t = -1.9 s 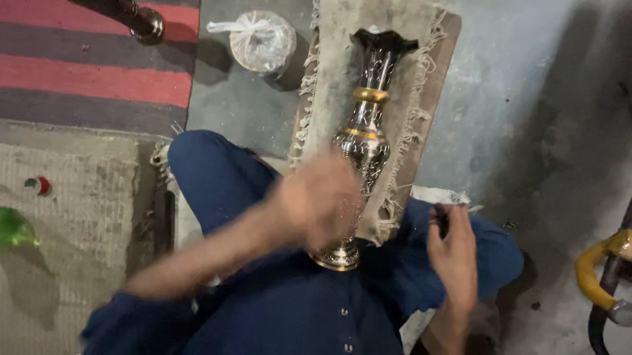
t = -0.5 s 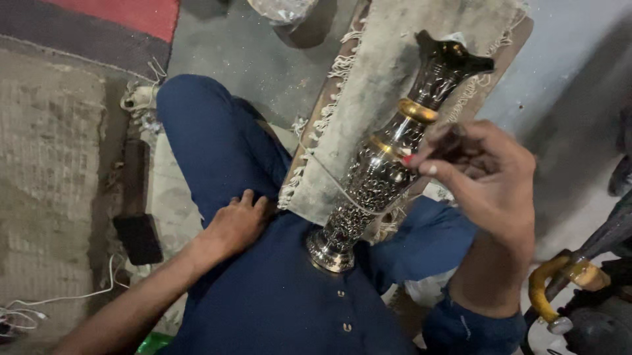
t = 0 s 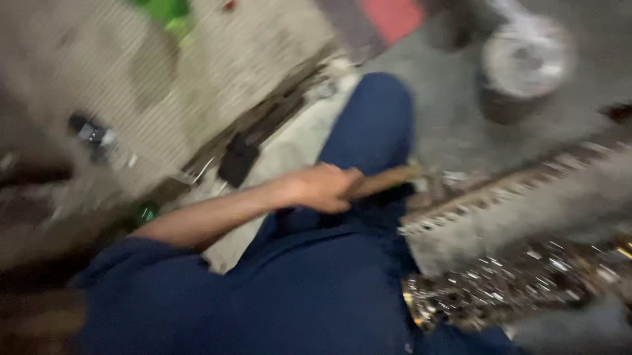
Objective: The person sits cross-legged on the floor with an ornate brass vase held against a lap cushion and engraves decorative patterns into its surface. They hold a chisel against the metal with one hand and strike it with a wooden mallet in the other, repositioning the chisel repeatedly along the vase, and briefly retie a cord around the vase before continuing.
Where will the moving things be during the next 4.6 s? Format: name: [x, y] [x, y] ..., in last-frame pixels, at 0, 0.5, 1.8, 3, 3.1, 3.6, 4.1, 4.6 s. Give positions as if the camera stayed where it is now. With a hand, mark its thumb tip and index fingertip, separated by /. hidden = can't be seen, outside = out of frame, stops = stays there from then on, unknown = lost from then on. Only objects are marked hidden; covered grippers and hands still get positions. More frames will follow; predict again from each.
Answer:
wooden mallet stick: [367, 184] [389, 213] [389, 213] [364, 185] [383, 160] [461, 156] [464, 170] [461, 165]
small metal chisel: hidden hidden hidden outside outside [612, 266] [603, 270] [594, 265]
left hand: [346, 207]/[353, 183] [260, 133]/[259, 117] unknown
right hand: [586, 266]/[608, 251] [589, 271]/[618, 259] [599, 232]/outside outside [613, 341]/outside [595, 279]/[611, 260] [587, 279]/[613, 257] [580, 280]/[605, 252]

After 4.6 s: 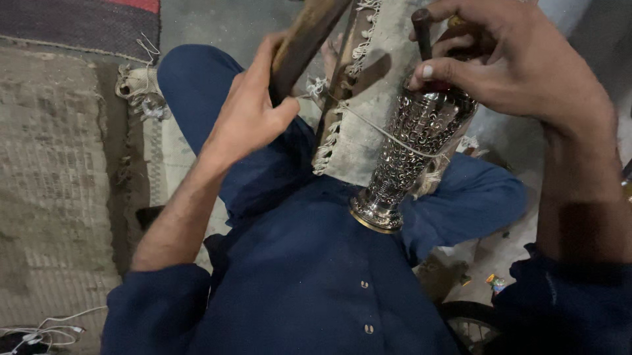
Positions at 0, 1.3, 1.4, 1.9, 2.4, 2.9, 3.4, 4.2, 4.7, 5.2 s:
wooden mallet stick: [301, 44] [299, 26] [324, 36] [312, 18] [314, 10] [314, 25] [338, 41] [336, 42] [320, 21] [337, 28]
small metal chisel: [425, 41] [422, 49] [421, 51] [418, 50] [426, 32] [443, 42] [448, 54] [450, 52] [447, 49] [446, 47]
left hand: [291, 99]/[287, 36] [300, 72]/outside [299, 75]/outside [305, 73]/outside [313, 63]/outside [299, 85]/[303, 6] [303, 96]/[311, 16] [306, 73]/[314, 0] [310, 66]/outside [311, 63]/outside
right hand: [426, 67]/[422, 20] [422, 81]/[420, 33] [426, 79]/[421, 36] [424, 77]/[416, 37] [426, 61]/[422, 20] [440, 66]/[429, 23] [442, 82]/[455, 33] [446, 77]/[456, 35] [443, 78]/[448, 40] [445, 74]/[441, 38]

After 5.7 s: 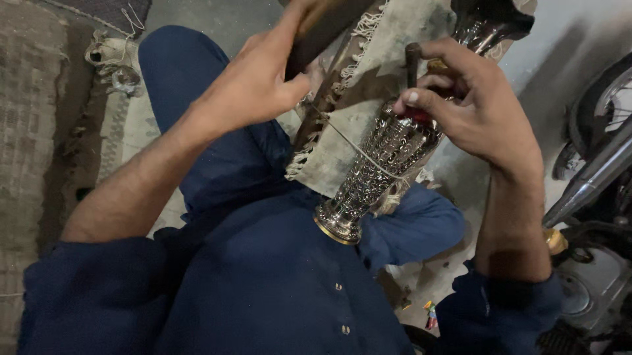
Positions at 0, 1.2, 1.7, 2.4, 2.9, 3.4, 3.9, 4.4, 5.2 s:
wooden mallet stick: [321, 30] [329, 58] [338, 53] [340, 45] [342, 46] [332, 57] [330, 72] [332, 69] [325, 54]
small metal chisel: [412, 69] [430, 90] [430, 91] [426, 90] [430, 78] [421, 80] [440, 93] [439, 101] [436, 100]
left hand: [305, 74]/outside [304, 92]/[323, 37] [294, 81]/[320, 39] [304, 74]/[330, 21] [303, 76]/[337, 13] [295, 84]/[322, 20] [302, 114]/[324, 46] [319, 97]/[330, 55] [310, 87]/[336, 38]
right hand: [410, 94]/[411, 60] [421, 109]/[437, 77] [424, 113]/[433, 77] [421, 112]/[431, 83] [428, 104]/[431, 69] [419, 104]/[420, 67] [430, 117]/[444, 86] [433, 117]/[446, 91] [431, 119]/[438, 89]

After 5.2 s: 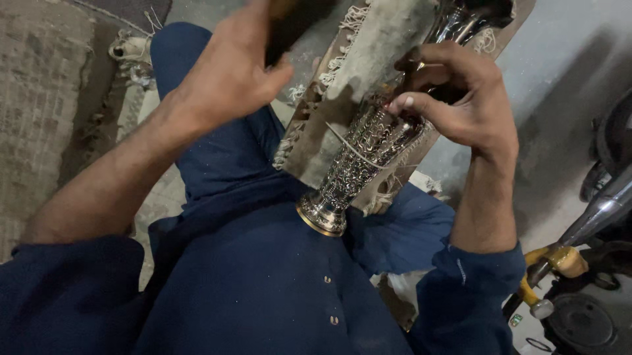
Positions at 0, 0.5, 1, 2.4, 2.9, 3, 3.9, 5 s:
wooden mallet stick: [291, 25] [320, 31] [295, 7] [275, 38] [330, 46] [317, 41] [329, 32] [307, 18]
small metal chisel: [409, 75] [409, 72] [407, 70] [418, 80] [416, 83] [416, 82] [410, 82] [423, 79]
left hand: [280, 60]/[299, 6] [280, 55]/outside [279, 48]/outside [290, 56]/[290, 39] [279, 63]/[304, 28] [279, 61]/[305, 24] [276, 53]/[308, 9] [277, 70]/outside
right hand: [406, 95]/[410, 63] [408, 97]/[409, 56] [407, 94]/[407, 55] [411, 103]/[424, 68] [411, 105]/[421, 70] [411, 105]/[421, 69] [408, 105]/[413, 61] [413, 100]/[420, 62]

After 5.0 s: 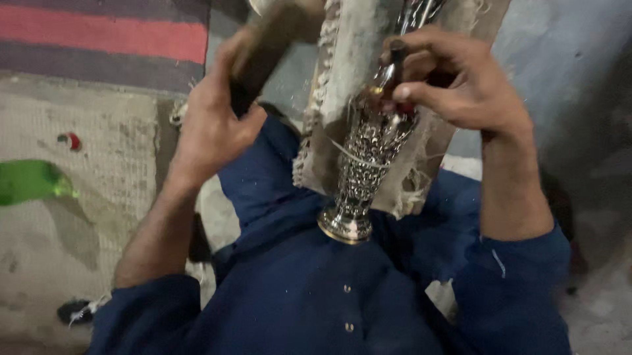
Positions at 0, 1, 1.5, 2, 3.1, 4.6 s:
wooden mallet stick: [267, 51] [313, 62] [272, 56] [303, 51] [282, 56] [284, 85]
small metal chisel: [397, 67] [405, 79] [405, 77] [403, 77] [429, 54] [394, 61]
left hand: [260, 102]/[252, 36] [268, 96]/[282, 54] [264, 89]/[277, 40] [262, 86]/[274, 40] [250, 102]/[265, 40] [301, 14]/outside
right hand: [395, 90]/[386, 52] [404, 101]/[403, 63] [406, 104]/[403, 61] [404, 99]/[399, 58] [417, 81]/[422, 42] [388, 84]/[393, 49]

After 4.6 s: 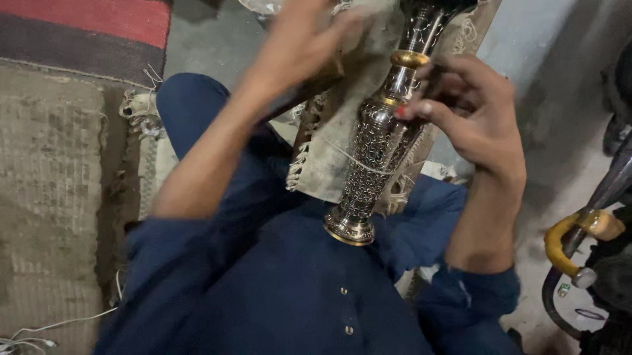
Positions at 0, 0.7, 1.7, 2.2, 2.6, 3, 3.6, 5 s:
wooden mallet stick: [304, 91] [283, 87] [311, 80] [289, 74] [312, 65] [308, 66] [269, 69] [291, 89]
small metal chisel: [427, 84] [387, 80] [390, 83] [391, 84] [391, 84] [393, 78] [385, 72] [410, 83]
left hand: [335, 25]/outside [282, 137]/[275, 87] [278, 113]/[274, 65] [278, 101]/[274, 48] [277, 95]/[273, 52] [274, 97]/[279, 43] [271, 99]/[271, 41] [283, 108]/[289, 79]
right hand: [419, 103]/[426, 73] [387, 100]/[382, 69] [393, 102]/[396, 68] [396, 103]/[394, 66] [396, 102]/[393, 72] [396, 97]/[389, 61] [387, 94]/[381, 65] [413, 102]/[415, 72]

